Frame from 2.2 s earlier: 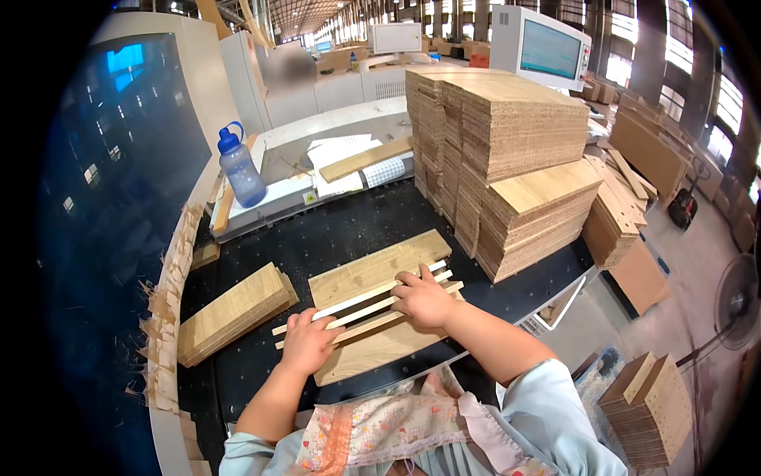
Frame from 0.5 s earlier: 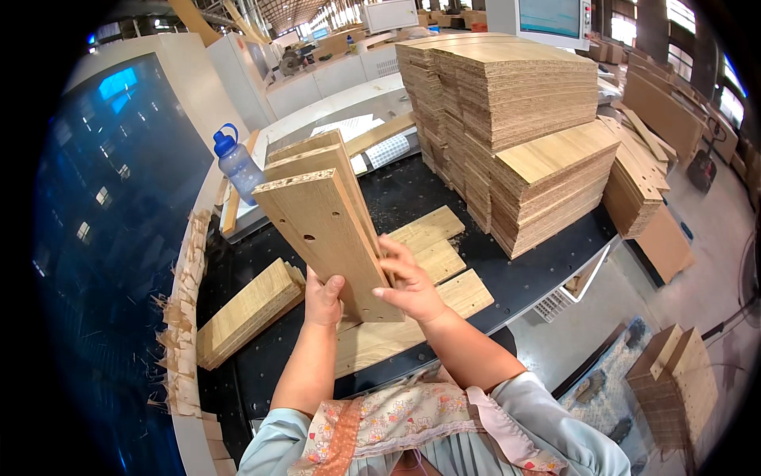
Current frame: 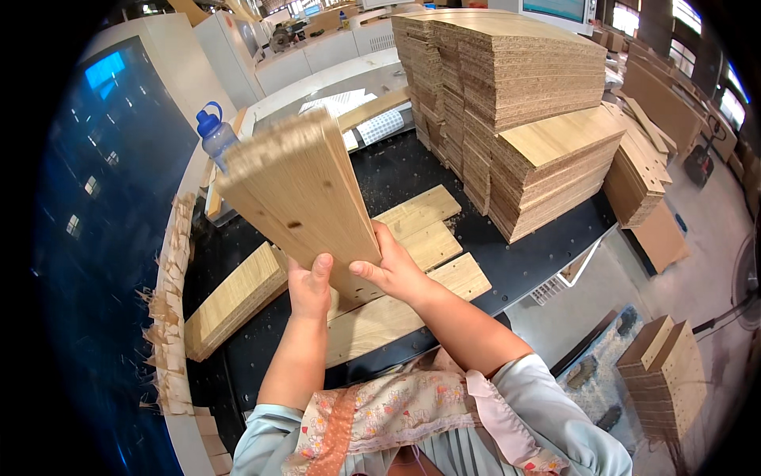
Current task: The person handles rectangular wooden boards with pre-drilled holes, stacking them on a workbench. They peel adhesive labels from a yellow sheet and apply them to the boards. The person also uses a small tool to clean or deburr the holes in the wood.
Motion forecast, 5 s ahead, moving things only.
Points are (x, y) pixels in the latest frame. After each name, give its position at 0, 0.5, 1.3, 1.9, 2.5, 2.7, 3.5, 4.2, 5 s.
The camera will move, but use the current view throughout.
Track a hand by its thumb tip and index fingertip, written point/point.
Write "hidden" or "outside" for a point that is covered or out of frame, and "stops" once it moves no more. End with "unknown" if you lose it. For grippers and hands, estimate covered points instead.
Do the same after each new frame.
bunch of drilled wooden boards: (309, 208) (301, 226) (260, 218) (305, 204) (308, 191) (342, 182) (685, 187) (645, 138) (646, 139)
left hand: (324, 256)/(311, 224) (327, 264)/(315, 232) (345, 260)/(343, 250) (306, 235)/(306, 212) (326, 241)/(327, 229) (349, 234)/(361, 216) (510, 343)/(529, 315) (499, 347)/(515, 338) (506, 348)/(519, 340)
right hand: (350, 269)/(360, 225) (344, 271)/(358, 236) (339, 287)/(341, 248) (344, 259)/(355, 234) (377, 271)/(386, 245) (429, 284)/(430, 261) (673, 255)/(674, 247) (660, 163)/(655, 167) (663, 177)/(652, 189)

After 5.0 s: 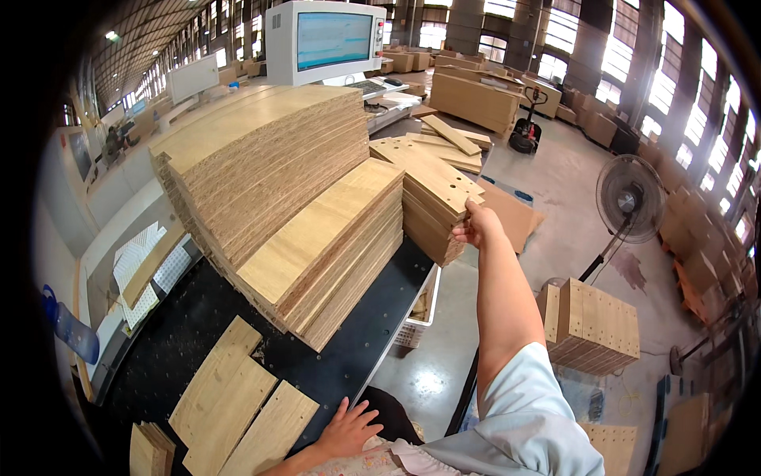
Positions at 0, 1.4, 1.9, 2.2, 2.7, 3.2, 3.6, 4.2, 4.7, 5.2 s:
bunch of drilled wooden boards: (232, 411) (232, 411) (224, 427) (227, 414) (210, 423) (224, 433) (228, 455) (228, 447) (212, 426) (221, 455)
left hand: (371, 438)/(379, 427) (264, 465)/(255, 458) (213, 465)/(189, 452) (206, 441)/(188, 429) (199, 459)/(178, 448) (214, 472)/(198, 464) outside outside (199, 475)/(171, 460) outside
right hand: (467, 197)/(459, 214) (315, 394)/(311, 379) (260, 349)/(259, 332) (258, 330)/(260, 311) (254, 331)/(255, 318) (268, 364)/(266, 348) (286, 384)/(286, 374) (285, 381)/(283, 360) (271, 381)/(263, 344) (293, 409)/(276, 363)

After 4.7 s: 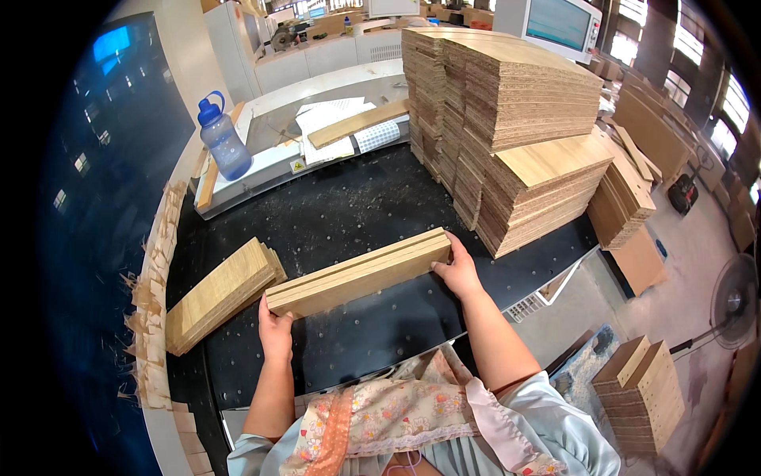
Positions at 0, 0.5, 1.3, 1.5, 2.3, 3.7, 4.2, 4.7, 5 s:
bunch of drilled wooden boards: (360, 274) (371, 296) (380, 308) (382, 315) (379, 328) (376, 327) (374, 275) (373, 219) (394, 207)
left hand: (289, 317)/(267, 291) (295, 346)/(269, 309) (301, 351)/(273, 320) (329, 353)/(314, 311) (345, 364)/(353, 326) (340, 371)/(350, 353) (351, 346)/(332, 313) (405, 342)/(380, 301) (406, 339)/(386, 301)
right hand: (434, 265)/(445, 232) (452, 292)/(460, 248) (465, 297)/(470, 261) (428, 309)/(426, 262) (411, 329)/(390, 308) (435, 329)/(438, 325) (423, 277)/(429, 269) (352, 338)/(346, 301) (376, 330)/(365, 294)

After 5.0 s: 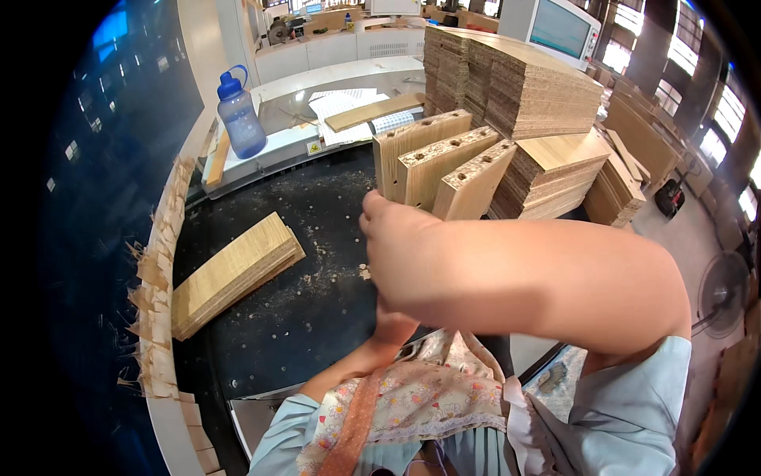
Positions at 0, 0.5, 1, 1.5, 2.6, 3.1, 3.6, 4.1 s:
bunch of drilled wooden boards: (440, 178) (423, 277) (412, 294) (325, 214) (305, 207) (319, 210) (355, 203) (375, 211)
left hand: (433, 313)/(412, 278) (356, 319)/(345, 287) (351, 334)/(339, 313) (258, 239)/(187, 191) (370, 212)/(384, 231) (415, 235)/(427, 257) (392, 259)/(367, 226) (392, 272)/(381, 246)
right hand: (431, 287)/(415, 255) (469, 285)/(465, 272) (456, 289)/(445, 264) (410, 280)/(415, 253) (420, 277)/(402, 272) (408, 318)/(380, 287) (399, 289)/(399, 264) (408, 277)/(409, 255)

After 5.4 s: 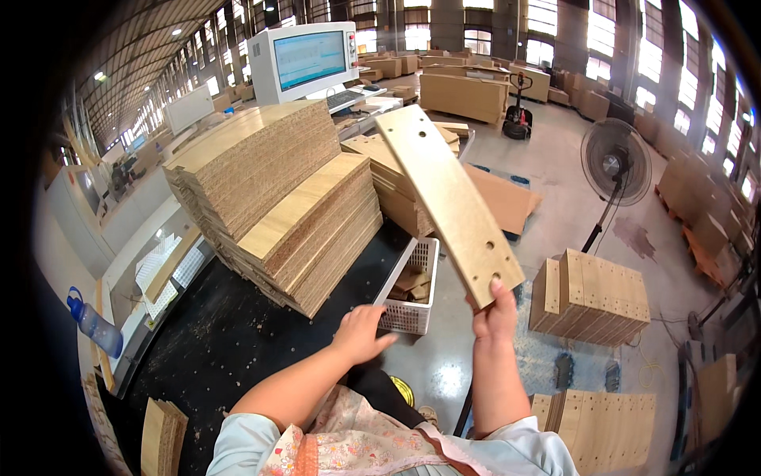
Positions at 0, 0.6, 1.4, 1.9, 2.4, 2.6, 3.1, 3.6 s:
bunch of drilled wooden boards: (449, 202) (429, 133) (412, 140) (410, 143) stops
left hand: (394, 337)/(383, 308) (356, 368)/(362, 346) (354, 370)/(360, 351) (355, 367)/(358, 346) (356, 367)/(360, 347) (356, 366)/(360, 346) (362, 362)/(368, 344) (313, 468)/(319, 463)
right hand: (495, 280)/(495, 265) (467, 153)/(468, 157) (441, 143)/(435, 159) (451, 160)/(447, 173) (439, 174)/(440, 178) (445, 181)/(445, 187) (415, 391)/(412, 391) (418, 371)/(415, 369)

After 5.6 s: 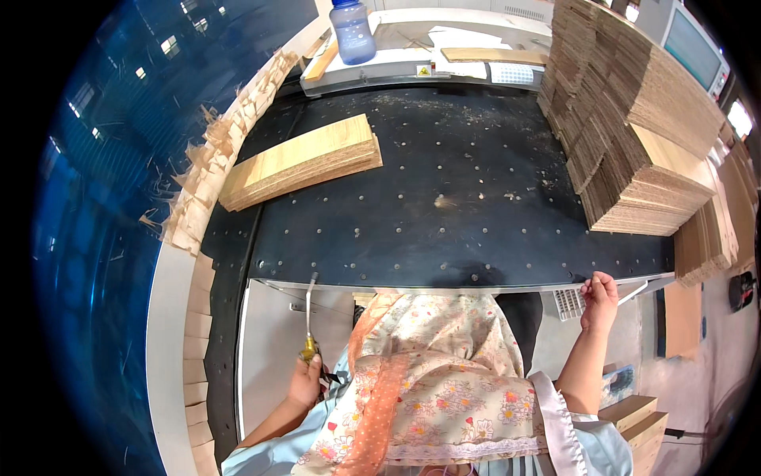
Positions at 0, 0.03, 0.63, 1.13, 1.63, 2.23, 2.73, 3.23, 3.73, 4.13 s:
air blow gun with coiled hose: (309, 343) (314, 344) (414, 316) (364, 251) (353, 118) (380, 163) (349, 320) (310, 306) (299, 319) (311, 328)
left hand: (318, 357)/(317, 357) (321, 359)/(320, 356) (382, 323)/(376, 309) (340, 273)/(328, 258) (333, 141)/(318, 148) (350, 192)/(333, 195) (318, 332)/(315, 316) (314, 327)/(314, 319) (312, 321)/(310, 320) (319, 336)/(322, 336)
right hand: (595, 277)/(596, 274) (595, 277)/(595, 274) (597, 284)/(599, 280) (556, 255)/(560, 247) (543, 255)/(549, 246) (539, 254)/(552, 241) (533, 251)/(552, 233) (540, 254)/(554, 237) (554, 255)/(564, 236) (547, 254)/(558, 236)

